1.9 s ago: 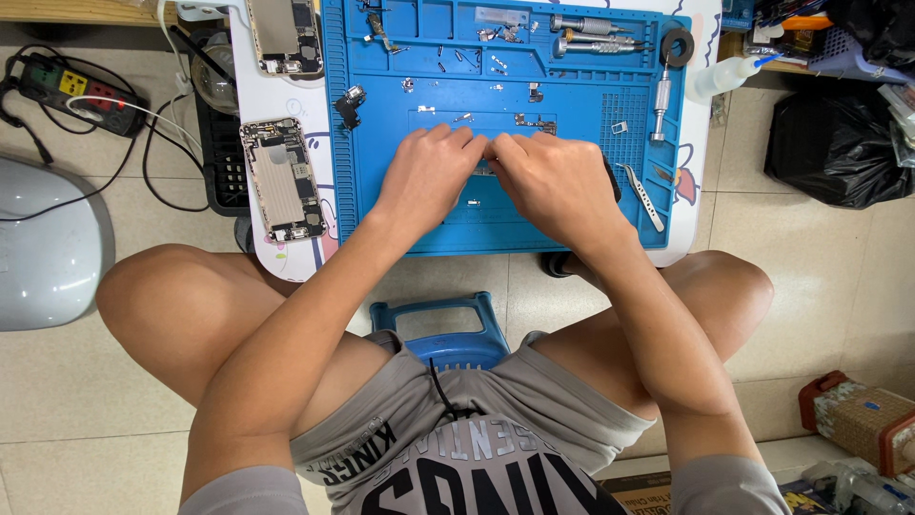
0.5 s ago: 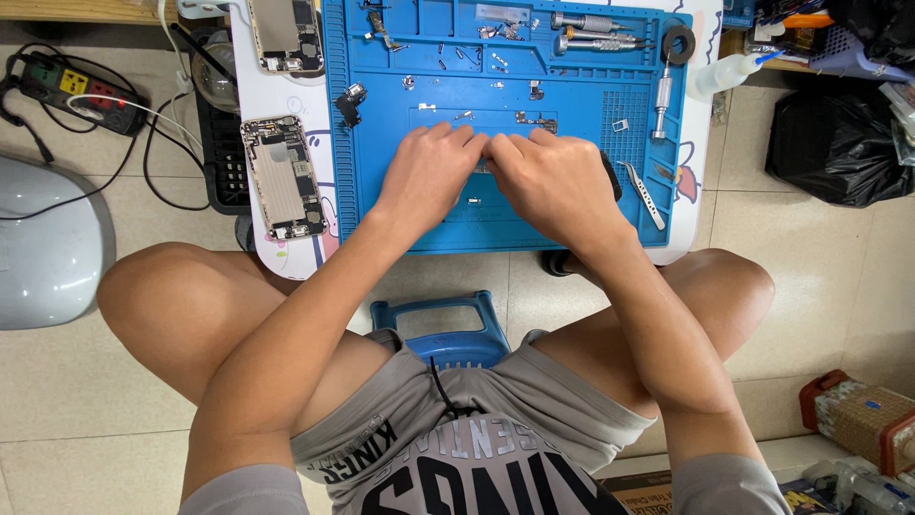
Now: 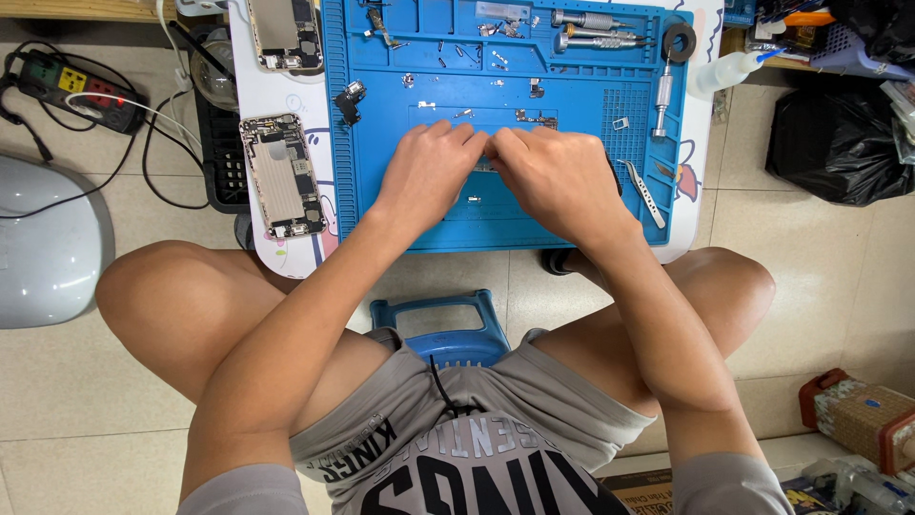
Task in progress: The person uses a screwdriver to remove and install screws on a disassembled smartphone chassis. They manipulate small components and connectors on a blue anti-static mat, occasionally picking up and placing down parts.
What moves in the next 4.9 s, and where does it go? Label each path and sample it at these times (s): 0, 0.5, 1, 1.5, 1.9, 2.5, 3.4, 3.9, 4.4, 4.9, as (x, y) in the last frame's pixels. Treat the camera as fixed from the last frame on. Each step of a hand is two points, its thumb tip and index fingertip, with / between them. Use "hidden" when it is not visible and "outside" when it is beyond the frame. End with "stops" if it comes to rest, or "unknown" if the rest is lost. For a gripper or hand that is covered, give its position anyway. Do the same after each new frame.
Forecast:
right hand: (503, 148)/(510, 162) (501, 147)/(507, 162) (495, 158)/(508, 167) (495, 155)/(510, 164) (501, 149)/(508, 161) (500, 149)/(503, 159) (514, 133)/(514, 115) (495, 132)/(506, 127) (505, 134)/(509, 130) (486, 132)/(514, 134)

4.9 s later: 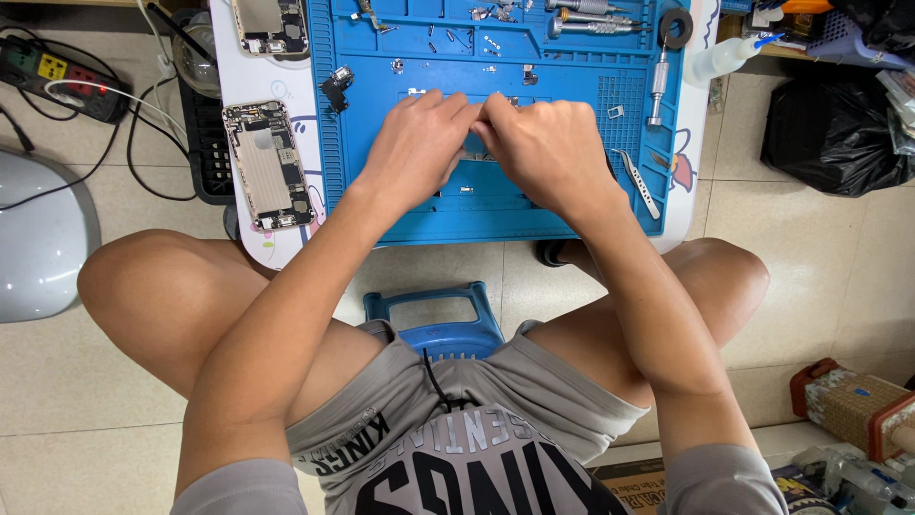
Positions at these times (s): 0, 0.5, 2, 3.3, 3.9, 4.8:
blue-grey precision screwdriver: hidden hidden hidden (628, 150) (562, 158) (538, 152)
left hand: (458, 148)/(471, 120) (456, 149)/(470, 123) (458, 150)/(469, 124) (474, 155)/(471, 142) (477, 152)/(469, 142) (477, 143)/(468, 140)
right hand: (478, 120)/(507, 122) (496, 125)/(505, 123) (497, 127)/(495, 121) (642, 134)/(644, 121) (550, 149)/(549, 135) (523, 143)/(518, 138)

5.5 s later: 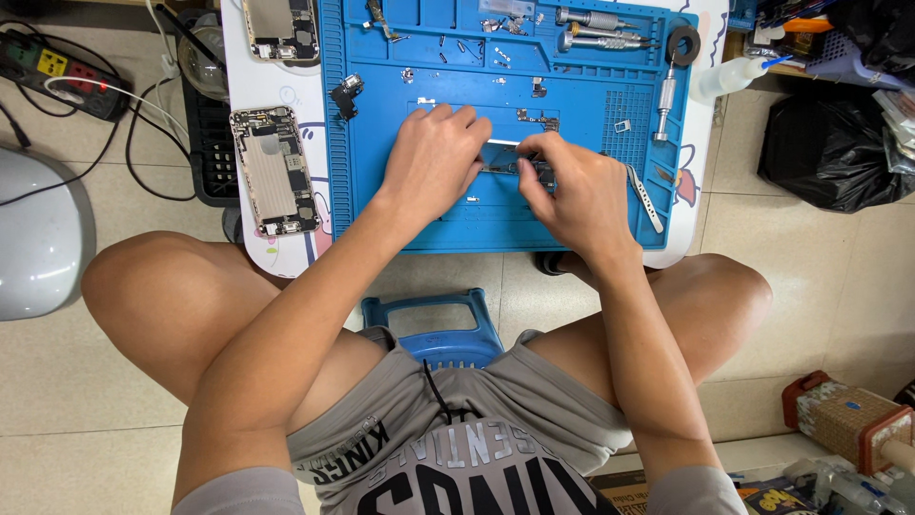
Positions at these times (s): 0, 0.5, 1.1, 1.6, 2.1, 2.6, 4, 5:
right hand: (523, 157)/(521, 150) (524, 159)/(519, 151) (518, 152)/(518, 153) (511, 150)/(502, 144) (508, 161)/(502, 148) (509, 151)/(505, 143) (501, 146)/(504, 150) (511, 152)/(506, 151)

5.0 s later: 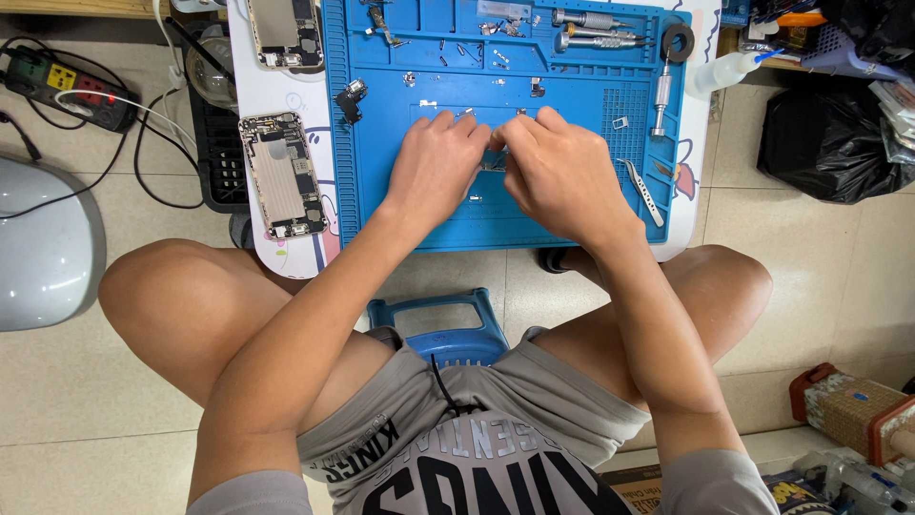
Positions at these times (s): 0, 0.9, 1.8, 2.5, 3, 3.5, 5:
silver smartphone chassis: (489, 159) (488, 158) (485, 163) (485, 158) (492, 158) (496, 154) (515, 130)
blue-grey precision screwdriver: hidden hidden hidden hidden (591, 175) (610, 175) (635, 181)
left hand: (471, 160)/(481, 141) (470, 161)/(481, 141) (471, 161)/(478, 142) (471, 163)/(480, 141) (476, 167)/(477, 151) (482, 161)/(476, 152) (523, 158)/(523, 85)
right hand: (512, 150)/(507, 150) (503, 141)/(512, 152) (503, 145)/(509, 160) (508, 151)/(512, 160) (573, 157)/(562, 153) (600, 154)/(593, 147) (654, 123)/(634, 136)

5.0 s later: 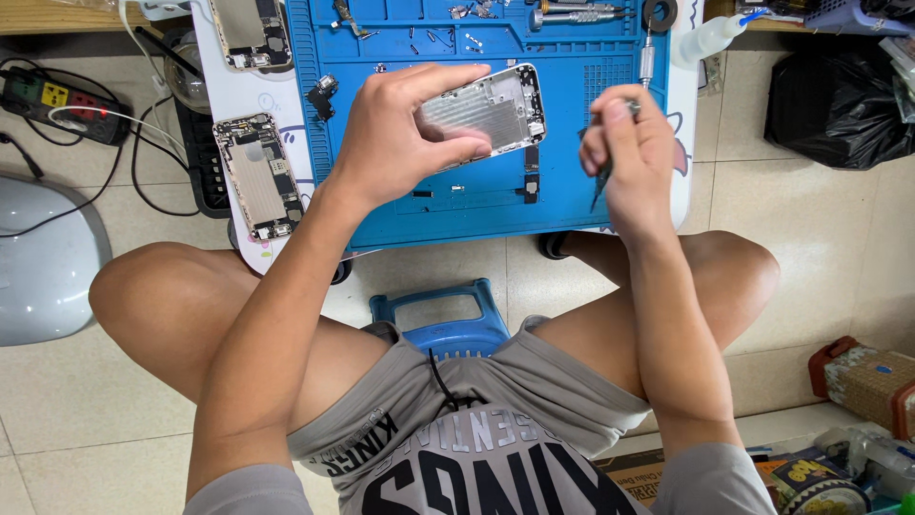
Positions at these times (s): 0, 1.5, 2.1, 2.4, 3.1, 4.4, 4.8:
silver smartphone chassis: (479, 116) (476, 154) (470, 154) (475, 156) (479, 139) (462, 147) (462, 147)
blue-grey precision screwdriver: (608, 160) (565, 184) (563, 184) (569, 188) (580, 170) (511, 141) (512, 143)
left hand: (490, 145)/(483, 69) (489, 168)/(496, 117) (488, 174)/(493, 143) (491, 172)/(497, 143) (491, 164)/(490, 153) (452, 147)/(455, 147) (451, 147)/(452, 148)
right hand: (623, 99)/(604, 113) (511, 192)/(533, 191) (506, 201)/(515, 185) (509, 200)/(513, 177) (518, 177)/(529, 153) (486, 135)/(502, 140) (487, 136)/(502, 139)

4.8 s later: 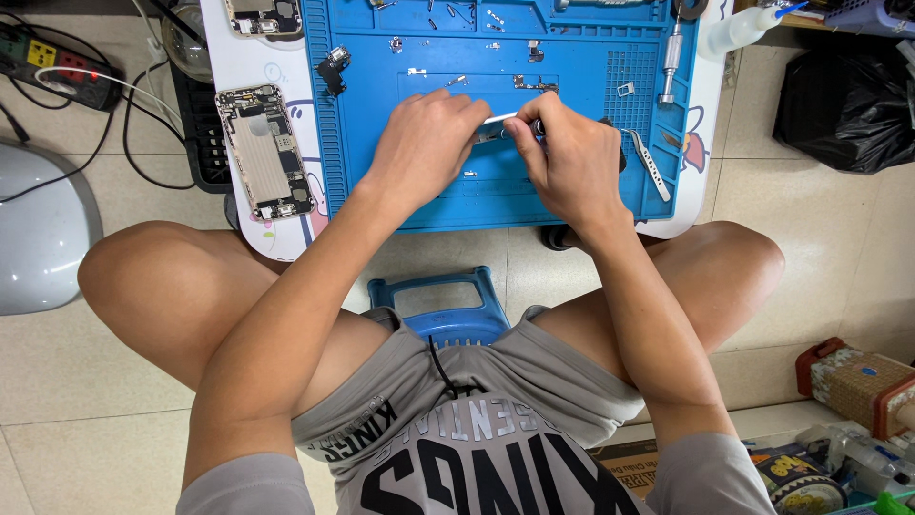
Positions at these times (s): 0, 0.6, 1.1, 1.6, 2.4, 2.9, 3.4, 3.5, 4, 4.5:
left hand: (468, 130)/(470, 131) (469, 129)/(470, 130) (468, 129)/(471, 129) (465, 133)/(483, 122) (467, 132)/(486, 117) (467, 133)/(486, 114) (465, 132)/(477, 122) (468, 133)/(478, 123) (469, 130)/(469, 126) (469, 129)/(471, 126)
right hand: (511, 121)/(525, 124) (510, 123)/(523, 125) (512, 121)/(523, 126) (509, 117)/(515, 119) (502, 130)/(506, 122) (500, 114)/(502, 116) (505, 126)/(496, 110) (508, 127)/(496, 111) (495, 111)/(507, 111) (499, 114)/(505, 109)

